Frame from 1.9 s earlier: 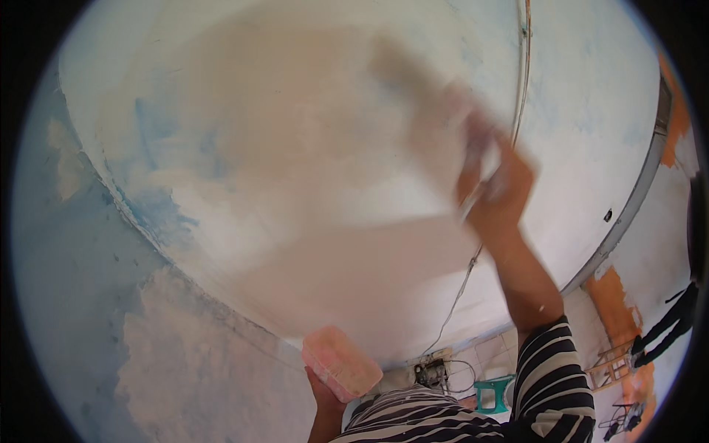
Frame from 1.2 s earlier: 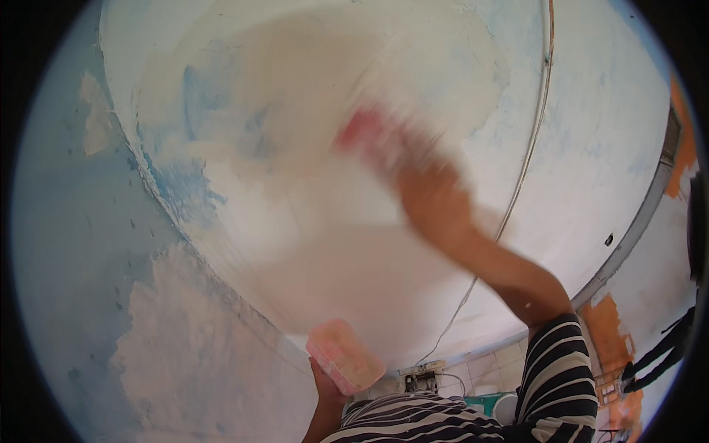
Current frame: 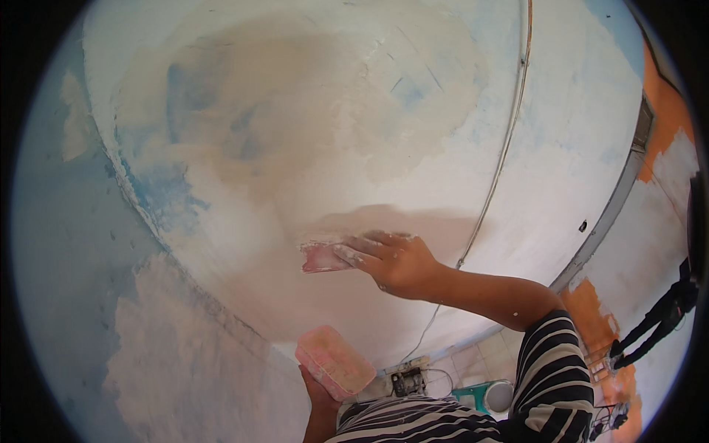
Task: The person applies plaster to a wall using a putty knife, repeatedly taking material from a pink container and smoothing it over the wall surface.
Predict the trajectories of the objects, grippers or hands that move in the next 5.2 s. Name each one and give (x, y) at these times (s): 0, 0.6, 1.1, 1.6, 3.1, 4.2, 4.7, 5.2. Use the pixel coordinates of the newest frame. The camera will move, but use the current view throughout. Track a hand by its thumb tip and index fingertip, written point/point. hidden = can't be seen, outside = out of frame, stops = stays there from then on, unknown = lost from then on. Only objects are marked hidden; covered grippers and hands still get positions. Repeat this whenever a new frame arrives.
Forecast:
pink plastic container: hidden (329, 359) (327, 359) (315, 357) (318, 356) (312, 339) (306, 325) (294, 330)
red putty knife: (330, 253) (346, 235) (338, 268) (335, 282) (406, 231) (398, 313) (343, 373) (394, 355)
right hand: (374, 265)/(341, 250) (371, 266)/(352, 247) (392, 274)/(356, 267) (375, 281)/(347, 270) (440, 257)/(419, 239) (412, 333)/(403, 319) (375, 382)/(360, 375) (407, 368)/(401, 353)

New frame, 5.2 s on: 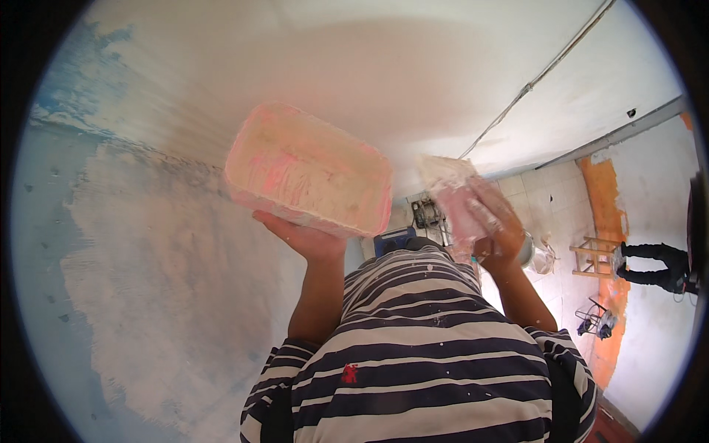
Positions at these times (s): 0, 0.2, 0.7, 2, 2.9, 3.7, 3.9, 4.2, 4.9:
pink plastic container: (309, 171) (313, 172) (303, 180) (301, 184) (310, 183) (322, 175) (321, 175) (306, 175) (314, 179)
red putty knife: (456, 199) (412, 223) (465, 162) (435, 194) (419, 171) (424, 187) (426, 206) (431, 183) (431, 185)
left hand: (252, 214)/(270, 161) (257, 215)/(272, 168) (247, 230)/(256, 176) (251, 224)/(267, 177) (252, 223)/(267, 175) (265, 209)/(282, 162) (267, 210)/(281, 162) (247, 220)/(267, 167) (268, 224)/(274, 183)
right hand: (471, 221)/(468, 198) (444, 240)/(430, 229) (490, 183)/(495, 161) (452, 222)/(457, 208) (463, 178)/(437, 142) (464, 189)/(431, 154) (459, 196)/(424, 168) (462, 174)/(435, 146) (458, 171)/(433, 148)

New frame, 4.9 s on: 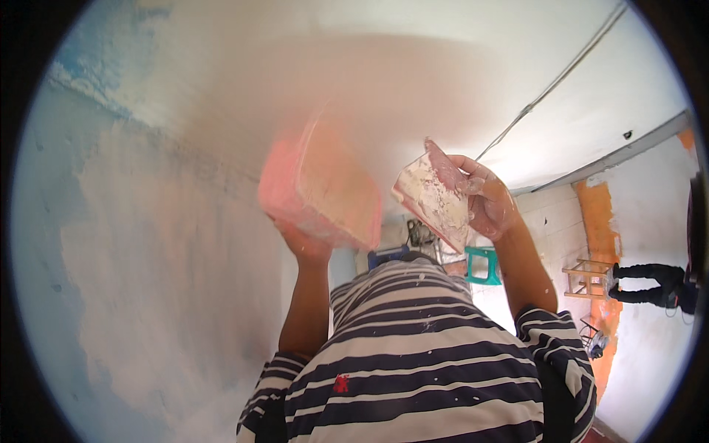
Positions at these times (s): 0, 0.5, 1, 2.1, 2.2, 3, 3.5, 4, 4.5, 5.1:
pink plastic container: (320, 183) (331, 196) (324, 204) (332, 203) (332, 203) (350, 212) (337, 204) (332, 202) (320, 203) (330, 206)
red putty knife: (434, 195) (637, 60) hidden (506, 26) (503, 32) (505, 4) (447, 50) (418, 79) (415, 34) hidden
left hand: (272, 223)/(280, 184) (282, 217)/(292, 177) (277, 219)/(289, 185) (285, 216)/(306, 185) (284, 217)/(306, 185) (304, 217)/(327, 190) (293, 214)/(318, 184) (281, 211)/(309, 180) (274, 213)/(301, 180) (282, 214)/(310, 183)
right hand: (461, 182)/(437, 160) (632, 82)/(646, 66) unknown

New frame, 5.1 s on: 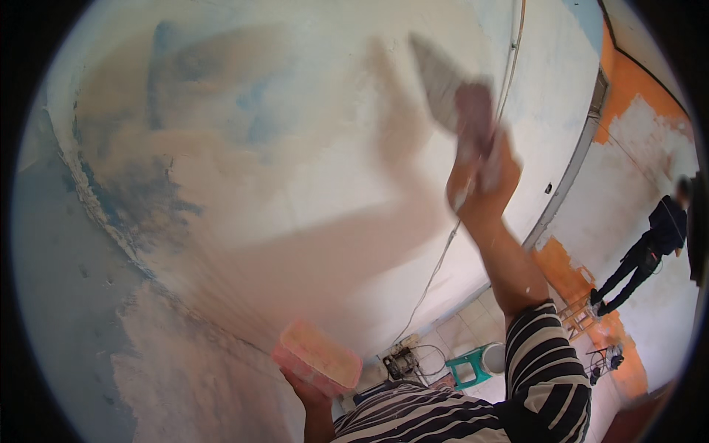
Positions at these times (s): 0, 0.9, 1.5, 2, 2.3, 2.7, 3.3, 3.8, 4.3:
red putty knife: (454, 94) (436, 91) (370, 118) (339, 193) (467, 47) (510, 49) (424, 108) (388, 185) (354, 248)
right hand: (457, 139)/(453, 111) (446, 129)/(446, 96) (404, 171)/(386, 139) (371, 220)/(343, 205) (449, 118)/(440, 85) (487, 85)/(484, 64) (424, 166)/(418, 145) (416, 220)/(397, 202) (390, 257)/(367, 238)

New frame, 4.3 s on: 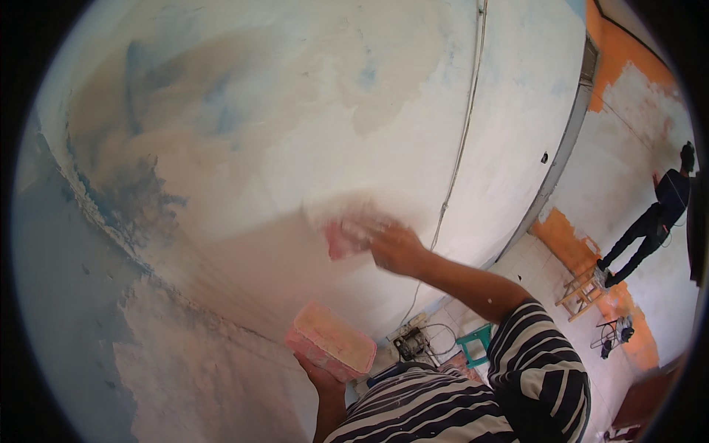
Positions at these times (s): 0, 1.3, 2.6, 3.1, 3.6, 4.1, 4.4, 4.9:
pink plastic container: (331, 342) (321, 338) (339, 334) (349, 326) (345, 297) (310, 319) (316, 348) (302, 357)
red putty knife: (343, 225) (463, 21) (379, 173) (393, 177) (426, 244) (427, 269) (375, 308) (348, 345)
left hand: (294, 353)/(309, 328) (284, 350)/(302, 322) (304, 343)/(321, 317) (314, 337)/(325, 309) (308, 319)/(315, 292) (273, 356)/(278, 306) (269, 366)/(276, 321) (266, 380)/(268, 341)
right hand: (380, 231)/(354, 214) (448, 59)/(443, 38) (412, 196)/(396, 173) (425, 197)/(418, 172) (440, 258)/(431, 244) (441, 275)/(441, 264) (401, 305)/(378, 290) (356, 334)/(321, 324)

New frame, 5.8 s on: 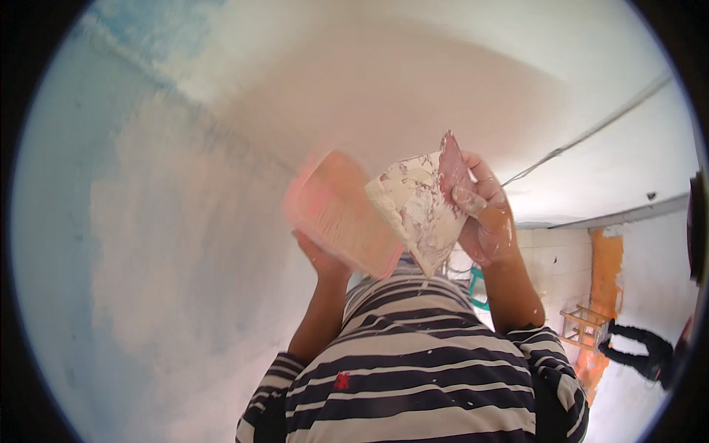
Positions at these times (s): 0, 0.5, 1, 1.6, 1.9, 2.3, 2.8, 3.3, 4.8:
pink plastic container: (341, 215) (395, 204) (397, 194) (401, 201) (405, 200) (400, 203) (403, 203) (396, 208) (399, 216)
red putty knife: (423, 202) hidden (518, 89) hidden (480, 84) (517, 50) (497, 70) (481, 83) (638, 84)
left hand: (291, 230)/(317, 192) (352, 192)/(387, 175) (360, 183)/(395, 169) (363, 186)/(397, 171) (368, 185)/(401, 172) (361, 187)/(394, 172) (364, 187)/(398, 172) (355, 194)/(389, 177) (359, 199)/(392, 182)

